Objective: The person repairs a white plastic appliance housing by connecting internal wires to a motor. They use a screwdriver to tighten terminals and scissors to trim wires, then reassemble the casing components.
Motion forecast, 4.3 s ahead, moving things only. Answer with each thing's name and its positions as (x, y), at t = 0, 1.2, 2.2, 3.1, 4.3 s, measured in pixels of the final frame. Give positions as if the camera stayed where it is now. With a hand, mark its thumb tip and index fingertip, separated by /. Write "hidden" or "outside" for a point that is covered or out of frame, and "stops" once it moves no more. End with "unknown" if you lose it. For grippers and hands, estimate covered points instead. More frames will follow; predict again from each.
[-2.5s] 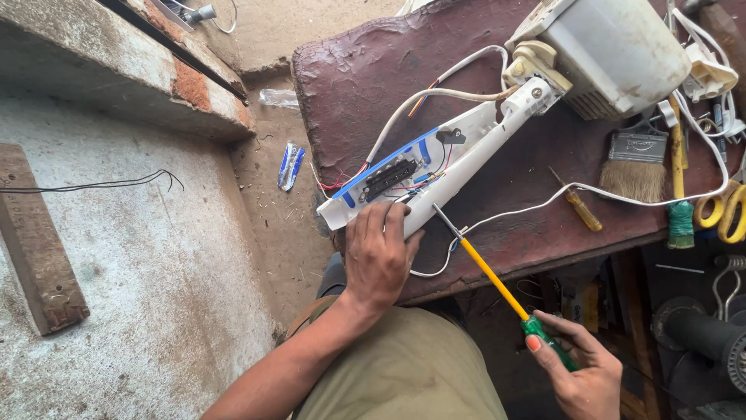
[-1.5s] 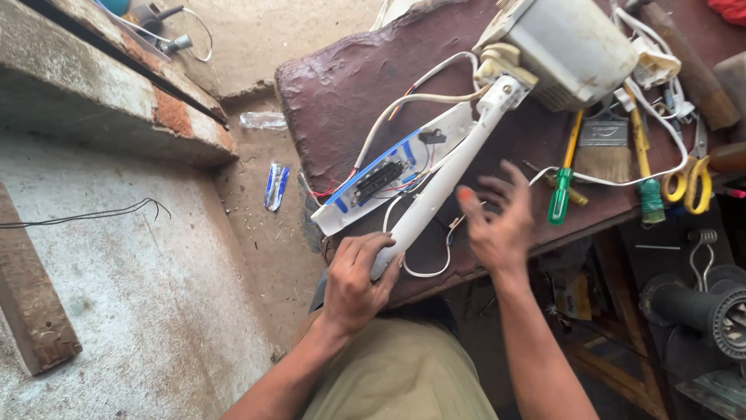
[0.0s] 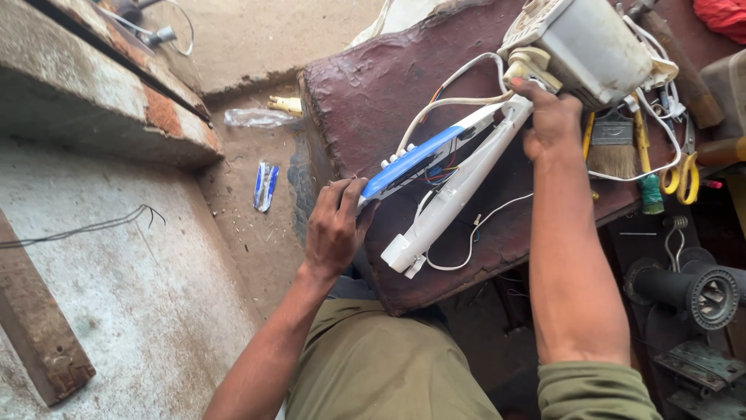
white fan motor with stem housing: (516, 111) (562, 83) (546, 110) (541, 105) (549, 108)
blue and white switch panel cover: (422, 155) (441, 135) (419, 144) (428, 136) (424, 149)
left hand: (375, 204)/(363, 179) (367, 175)/(375, 156) (408, 234)/(375, 198) (373, 173)/(359, 159) (403, 260)/(390, 209)
right hand: (516, 79)/(529, 74) (610, 39)/(602, 23) (609, 69)/(574, 57) (601, 73)/(565, 65) (609, 74)/(579, 59)

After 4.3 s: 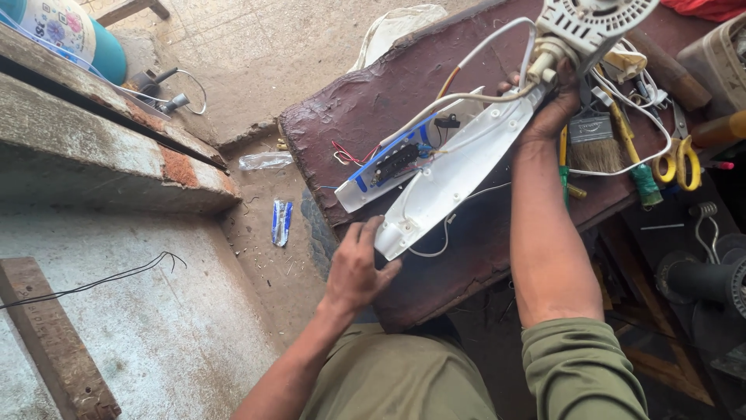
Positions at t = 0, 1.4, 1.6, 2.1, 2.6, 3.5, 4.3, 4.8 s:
white fan motor with stem housing: (525, 103) (492, 90) (497, 81) (507, 69) (503, 78) (511, 100) stops
blue and white switch panel cover: (404, 154) (425, 112) (426, 108) (413, 113) (412, 135) stops
bunch of small screws: hidden (441, 186) (441, 186) (441, 186) (441, 186) hidden (487, 250) (446, 289)
left hand: (399, 262)/(380, 214) (353, 184)/(343, 176) (349, 176)/(342, 175) (357, 185)/(346, 180) (370, 208)/(353, 194) (396, 245)/(410, 217) (404, 242)/(409, 236) (436, 285)/(447, 275)
right hand: (569, 61)/(541, 53) (508, 51)/(508, 54) (533, 58)/(527, 52) (507, 149)/(498, 144) (474, 180)/(469, 164) (437, 197)/(434, 183) (489, 227)/(480, 236) (443, 261)/(427, 263)

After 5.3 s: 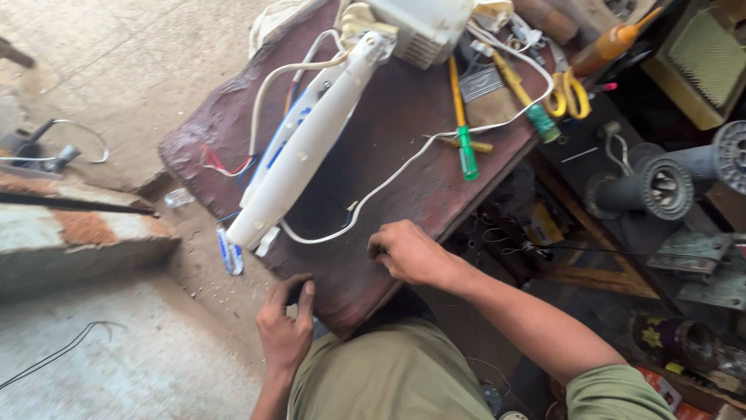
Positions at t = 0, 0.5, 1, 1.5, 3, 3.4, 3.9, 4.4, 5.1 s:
white fan motor with stem housing: (362, 60) (362, 60) (362, 60) (362, 60) (330, 52) (319, 46) (321, 49) (329, 48) (322, 55)
blue and white switch panel cover: (291, 126) (291, 126) (291, 126) (291, 126) (291, 126) (282, 145) (276, 156) (284, 149) (284, 149)
white power cord: (429, 141) (429, 141) (429, 141) (429, 141) (429, 141) (429, 141) (429, 141) (429, 141) (404, 113)
bunch of small screws: (380, 252) (561, 65) (541, 79) (539, 82) hidden hidden hidden hidden hidden
left hand: (309, 282)/(306, 274) (318, 288)/(307, 289) (307, 304)/(300, 309) (312, 295)/(301, 298) (239, 241)/(210, 217) (255, 206)/(226, 180) (264, 240)/(239, 216) (321, 224)/(305, 185) (305, 228)/(295, 187)
right hand: (382, 260)/(374, 254) (541, 77)/(537, 65) (531, 87)/(525, 78) (534, 91)/(523, 79) (314, 219)/(357, 168) (319, 211)/(353, 163) (317, 211)/(358, 161) (342, 214)/(366, 175) (356, 236)/(357, 219)

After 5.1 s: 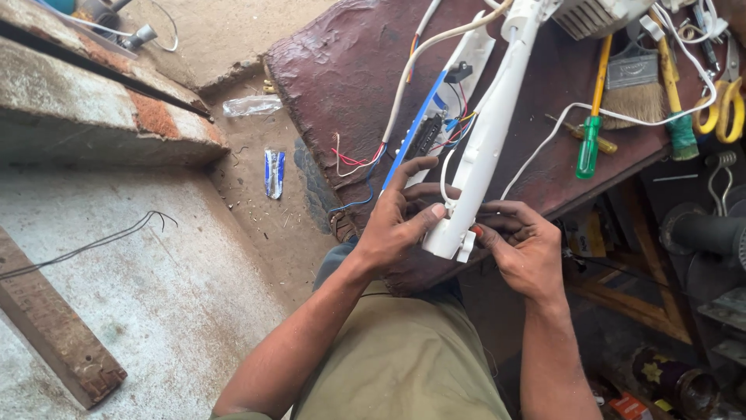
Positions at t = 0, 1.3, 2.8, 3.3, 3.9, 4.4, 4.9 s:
white fan motor with stem housing: (523, 23) (521, 29) (515, 31) (528, 28) (501, 53) stops
yellow-handled scissors: (726, 93) (726, 93) (726, 93) (726, 93) (726, 93) (696, 114) (627, 178)
white power cord: (567, 110) (554, 99) (584, 98) (606, 101) (617, 126) (596, 146) (585, 134)
left hand: (443, 212)/(434, 161) (410, 195)/(387, 163) (446, 174)/(439, 145) (447, 162)/(435, 137) (440, 192)/(429, 168) (422, 208)/(405, 189) (426, 186)/(413, 171)
right hand: (477, 228)/(482, 210) (461, 211)/(499, 153) (445, 193)/(454, 186) (469, 211)/(478, 202) (637, 188)/(641, 181) (661, 146)/(688, 143) (698, 256)/(683, 251)

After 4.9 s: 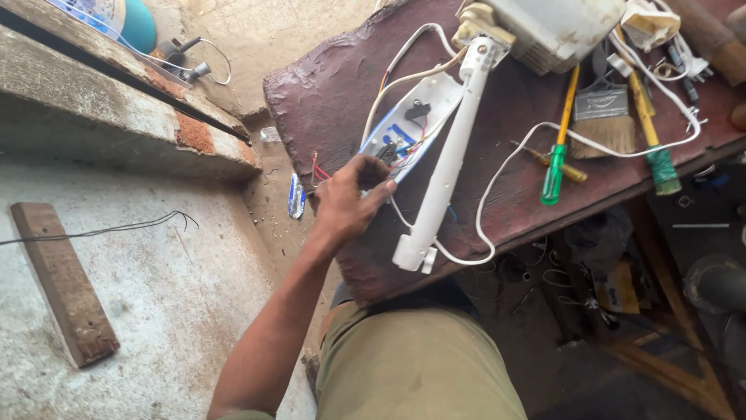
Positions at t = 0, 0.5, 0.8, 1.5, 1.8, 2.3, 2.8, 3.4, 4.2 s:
yellow-handled scissors: (609, 180) (453, 273) (448, 250) (442, 235) (439, 237) (436, 231) (434, 228) (439, 232) (440, 238)
white power cord: (534, 128) (514, 105) (501, 124) (504, 137) (498, 140) (498, 137) (500, 136) (505, 134) (510, 135)
left hand: (392, 185)/(382, 172) (385, 192)/(375, 158) (388, 204)/(364, 159) (393, 225)/(383, 210) (388, 224)/(377, 214) (385, 222)/(371, 196) (384, 218)/(375, 195) (382, 209)/(376, 198) (382, 208)/(381, 198)
right hand: (708, 268)/(702, 267) (494, 324)/(472, 317) (474, 279)/(476, 291) (474, 255)/(473, 266) (470, 262)/(476, 268) (476, 242)/(470, 264) (473, 242)/(465, 263) (474, 249)/(469, 264) (479, 257)/(473, 276)

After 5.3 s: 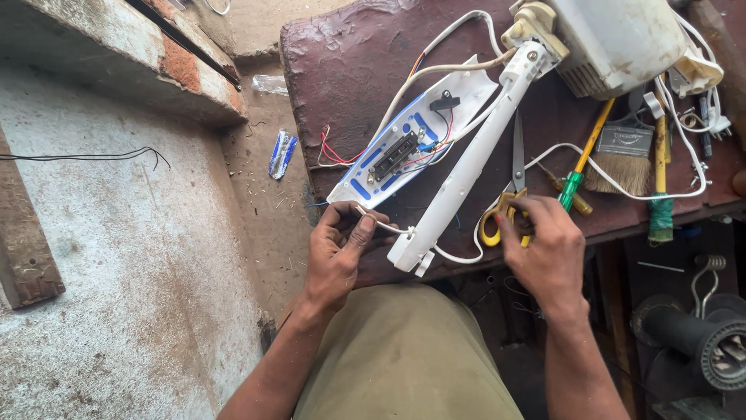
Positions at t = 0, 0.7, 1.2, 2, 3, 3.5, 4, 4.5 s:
white fan motor with stem housing: (522, 71) (493, 54) (504, 45) (488, 22) (509, 28) stops
yellow-handled scissors: (514, 194) (497, 148) stops
white power cord: (554, 147) (530, 118) (551, 96) (530, 93) (545, 106) (531, 115) (543, 119) (540, 125)
left hand: (368, 219)/(371, 214) (360, 212)/(351, 177) (357, 207)/(370, 201) (376, 208)/(379, 197) (380, 222)/(386, 197) (397, 206)/(427, 162) (398, 207)/(391, 190) (380, 193)/(363, 190)
right hand: (495, 220)/(509, 200) (390, 231)/(395, 205) (385, 223)/(380, 199) (393, 203)/(401, 189) (428, 222)/(441, 200) (445, 217)/(454, 214) (445, 232)/(446, 218) (463, 235)/(466, 226)

